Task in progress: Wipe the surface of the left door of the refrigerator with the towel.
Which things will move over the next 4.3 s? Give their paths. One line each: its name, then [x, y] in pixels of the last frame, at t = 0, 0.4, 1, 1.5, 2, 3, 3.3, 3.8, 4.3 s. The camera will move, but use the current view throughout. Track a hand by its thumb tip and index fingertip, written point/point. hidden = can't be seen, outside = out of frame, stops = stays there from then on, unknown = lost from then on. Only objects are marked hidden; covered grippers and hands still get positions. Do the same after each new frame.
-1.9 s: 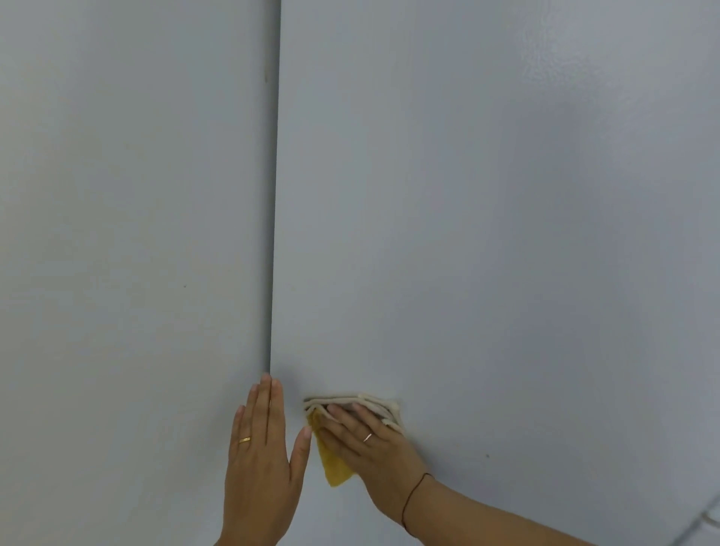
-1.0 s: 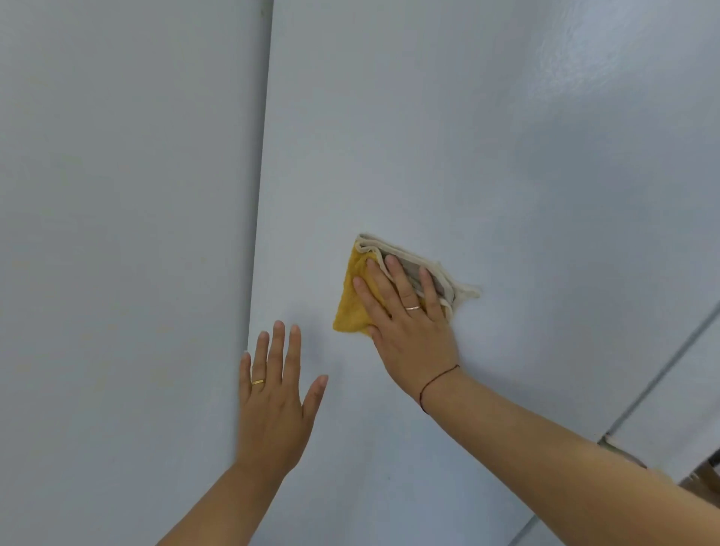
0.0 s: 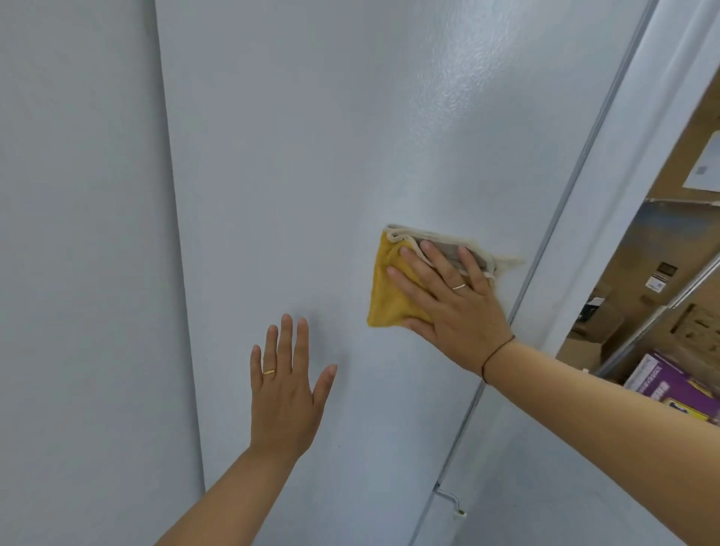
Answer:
yellow and grey towel: [425, 274] [500, 210] [500, 304] [483, 355] [468, 374] [485, 349] [477, 372] [461, 409] [478, 377]
left hand: [328, 363]/[300, 323] [365, 338]/[334, 293] [417, 355]/[388, 309] [401, 367]/[378, 324] [377, 382]/[354, 339] [375, 394]/[352, 345] [374, 395]/[351, 345] [375, 407]/[355, 360] [374, 406]/[355, 359]
right hand: [402, 310]/[395, 260] [505, 234]/[473, 193] [498, 335]/[498, 290] [465, 380]/[474, 342] [448, 396]/[463, 362] [475, 375]/[496, 336] [466, 393]/[488, 368] [446, 429]/[476, 408] [462, 402]/[495, 376]

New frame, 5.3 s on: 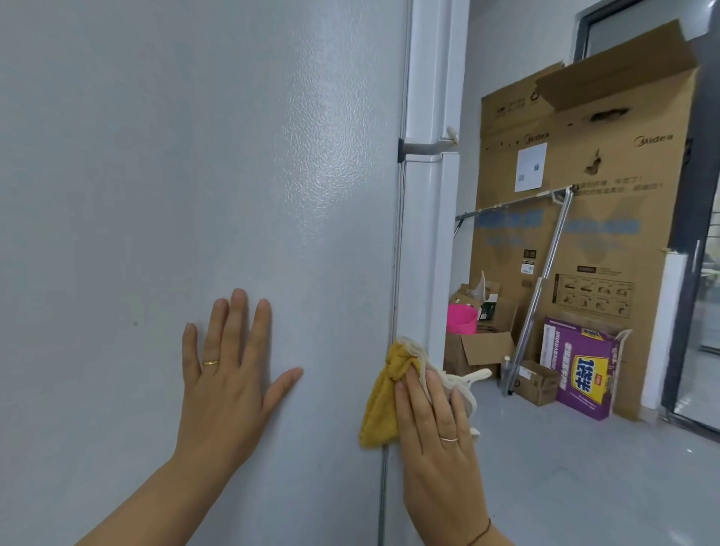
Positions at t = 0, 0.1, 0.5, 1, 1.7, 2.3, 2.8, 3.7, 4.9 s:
yellow and grey towel: [409, 392] [411, 397] [409, 491] [409, 426] [398, 451] outside [315, 288] outside [201, 497]
left hand: [295, 364]/[258, 303] [295, 369]/[258, 310] [294, 377]/[260, 316] [292, 379]/[257, 316] [292, 412]/[256, 349] [274, 529]/[237, 467] [269, 530]/[232, 468] outside/[147, 503] outside
right hand: [425, 414]/[412, 374] [425, 420]/[410, 381] [413, 504]/[401, 469] [415, 446]/[405, 399] [388, 487]/[394, 436] outside [276, 320]/[294, 265] outside [197, 529]/[160, 489]

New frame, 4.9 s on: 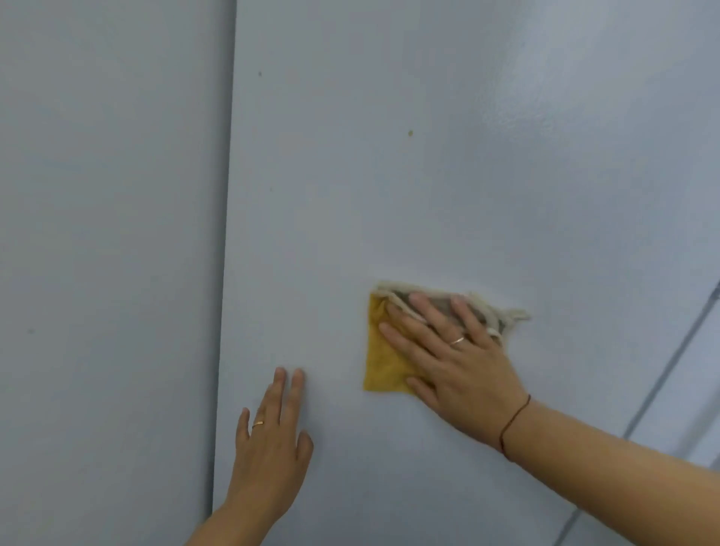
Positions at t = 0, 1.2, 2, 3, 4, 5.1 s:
yellow and grey towel: [423, 335] [308, 183] [261, 258] [258, 485] [399, 477] outside
left hand: [306, 425]/[289, 371] [344, 372]/[300, 314] [261, 421]/[196, 394] [248, 499]/[207, 461] [300, 458]/[269, 412] [341, 470]/[287, 432]
right hand: [412, 364]/[389, 313] [299, 223]/[285, 175] [242, 296]/[227, 246] [254, 521]/[220, 488] [404, 496]/[372, 464] outside

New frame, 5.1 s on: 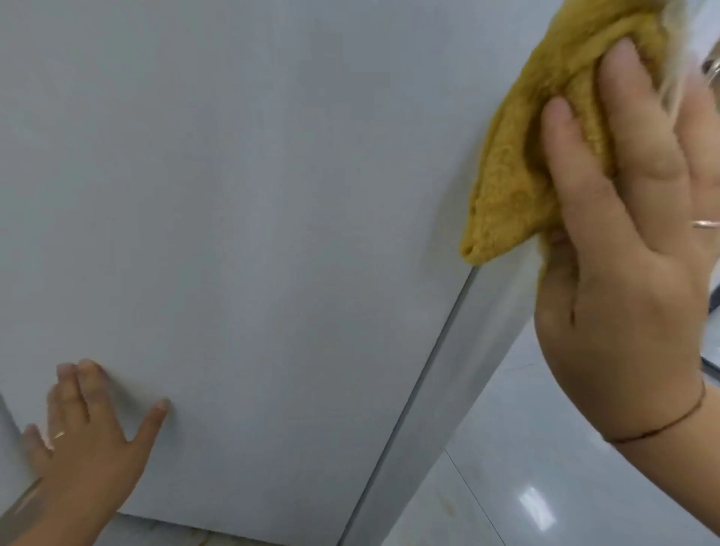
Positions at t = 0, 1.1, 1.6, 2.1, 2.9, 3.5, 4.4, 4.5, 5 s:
yellow and grey towel: [568, 118] [370, 498] outside [318, 463] [234, 513] [106, 433] [23, 383] [22, 390] [160, 493]
left hand: [165, 397]/[88, 366] [318, 414]/[301, 361] [311, 427]/[291, 374] [198, 432]/[169, 386] [94, 489]/[65, 441] [44, 496]/[7, 450] outside outside [48, 537]/[21, 481]
right hand: [572, 184]/[571, 100] [382, 520]/[366, 481] outside/[353, 537] [322, 471]/[302, 453] [251, 517]/[216, 497] [128, 448]/[79, 424] [37, 410]/outside [39, 418]/outside [181, 518]/[171, 509]

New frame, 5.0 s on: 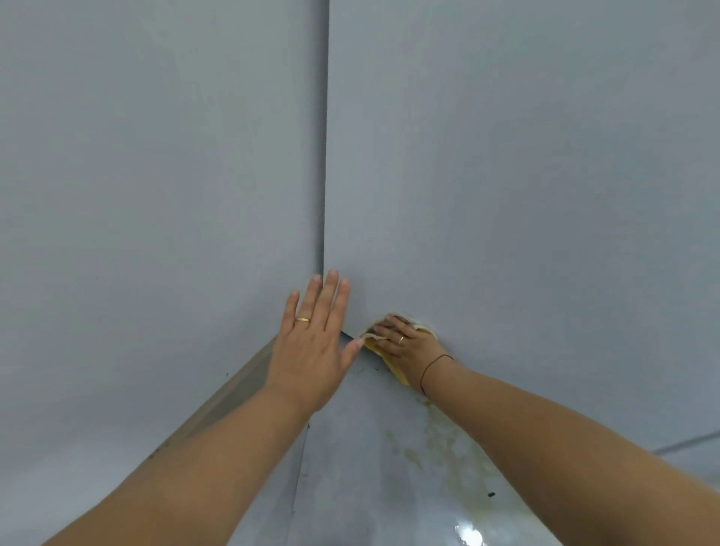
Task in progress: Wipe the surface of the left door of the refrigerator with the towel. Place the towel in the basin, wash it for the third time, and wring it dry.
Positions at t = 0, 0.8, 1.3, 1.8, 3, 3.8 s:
yellow and grey towel: [396, 347] [670, 399] outside hidden hidden hidden
left hand: [357, 335]/[338, 283] [527, 278]/[509, 204] outside unknown
right hand: [413, 375]/[404, 364] outside/[642, 369] outside unknown

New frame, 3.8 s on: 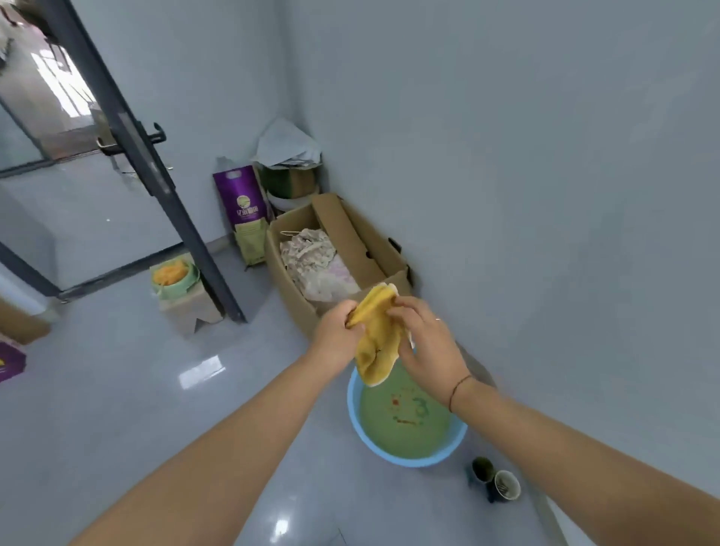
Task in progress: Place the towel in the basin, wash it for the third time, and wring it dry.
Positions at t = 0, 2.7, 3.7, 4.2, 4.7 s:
yellow and grey towel: [377, 332] [410, 390] [407, 395] [408, 369] [403, 395]
left hand: [360, 324]/[366, 320] [418, 369]/[411, 382] [412, 378]/[406, 390] unknown
right hand: [405, 339]/[389, 309] [424, 398]/[433, 399] [429, 395]/[430, 406] [400, 363]/[402, 367] [426, 388]/[425, 398]

